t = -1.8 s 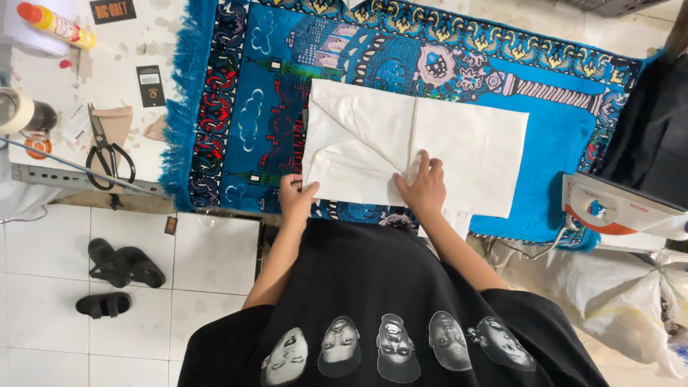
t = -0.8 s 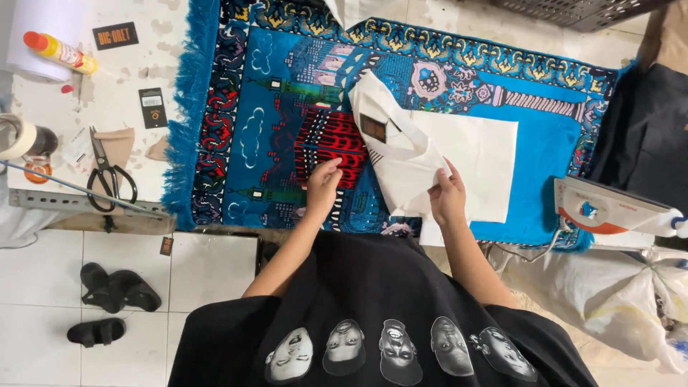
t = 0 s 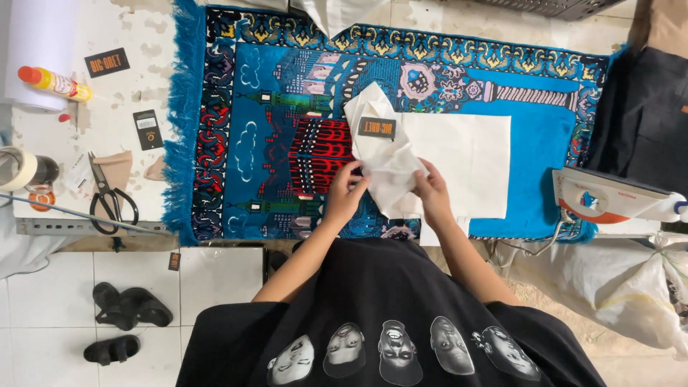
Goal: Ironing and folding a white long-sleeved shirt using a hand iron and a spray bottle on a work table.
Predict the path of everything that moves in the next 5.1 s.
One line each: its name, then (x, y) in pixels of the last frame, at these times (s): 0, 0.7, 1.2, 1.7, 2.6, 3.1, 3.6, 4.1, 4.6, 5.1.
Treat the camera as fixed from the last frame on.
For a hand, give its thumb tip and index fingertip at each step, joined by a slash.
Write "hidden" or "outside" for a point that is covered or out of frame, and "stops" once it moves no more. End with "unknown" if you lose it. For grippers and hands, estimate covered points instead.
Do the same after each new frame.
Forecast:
white long-sleeved shirt: (426, 161) (404, 165) (402, 166) (386, 173) (372, 177) (367, 178) (370, 158) (367, 150) stops
left hand: (369, 179)/(362, 164) (325, 170)/(310, 175) (323, 176)/(306, 168) (225, 179)/(208, 172) (283, 180)/(279, 154) (266, 154)/(269, 151) (261, 79)/(265, 79) (330, 155)/(315, 144) (334, 117)/(329, 111) (289, 167)/(284, 155)
right hand: (419, 170)/(417, 158) (393, 170)/(422, 156) (448, 156)/(450, 147) (561, 171)/(559, 169) (454, 215)/(471, 180) (480, 191)/(480, 190) (523, 92)/(517, 99) (419, 182)/(427, 177) (413, 137)/(417, 139) (465, 181)/(462, 164)

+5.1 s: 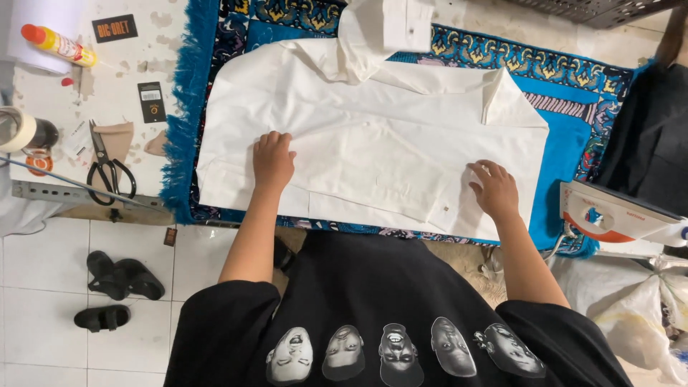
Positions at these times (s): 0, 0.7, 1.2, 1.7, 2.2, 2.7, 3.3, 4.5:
white long-sleeved shirt: (371, 142) (371, 142) (372, 128) (373, 127) (371, 130) (370, 130) (370, 133) (375, 135)
left hand: (293, 152)/(289, 140) (254, 152)/(257, 154) (252, 107)/(245, 97) (215, 186)/(207, 181) (200, 175)/(197, 175) (196, 181)/(179, 183) (218, 188)/(207, 178) (364, 190)/(367, 169)
right hand: (472, 184)/(470, 166) (513, 174)/(508, 172) (521, 152)/(547, 129) (522, 204)/(534, 207) (534, 208)/(532, 212) (524, 219)/(551, 215) (527, 221)/(548, 218) (419, 210)/(432, 186)

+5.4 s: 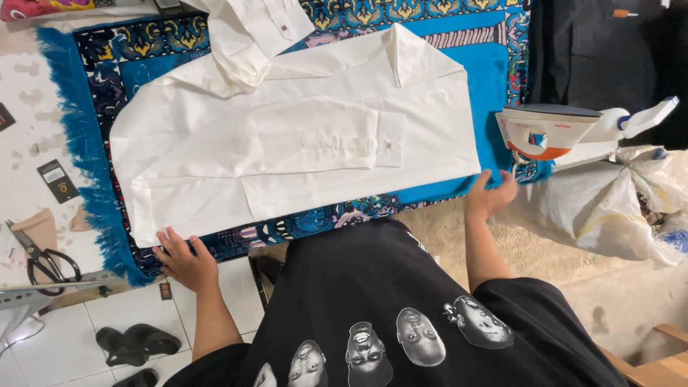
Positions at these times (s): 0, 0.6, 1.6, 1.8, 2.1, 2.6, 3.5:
white and orange iron: (548, 131) (517, 138) (459, 178) (432, 183) (339, 211) (417, 184) (281, 213)
left hand: (191, 237)/(169, 228) (328, 207)/(327, 185) (297, 220)/(286, 195) (287, 225)/(277, 200) (284, 229)/(277, 203) (275, 232)/(272, 207) (217, 218)/(203, 194)
right hand: (487, 171)/(501, 169) (521, 143)/(531, 149) (465, 177)/(476, 171) (435, 189)/(443, 181) (338, 227)/(346, 216) (423, 185)/(431, 175) (282, 230)/(288, 224)

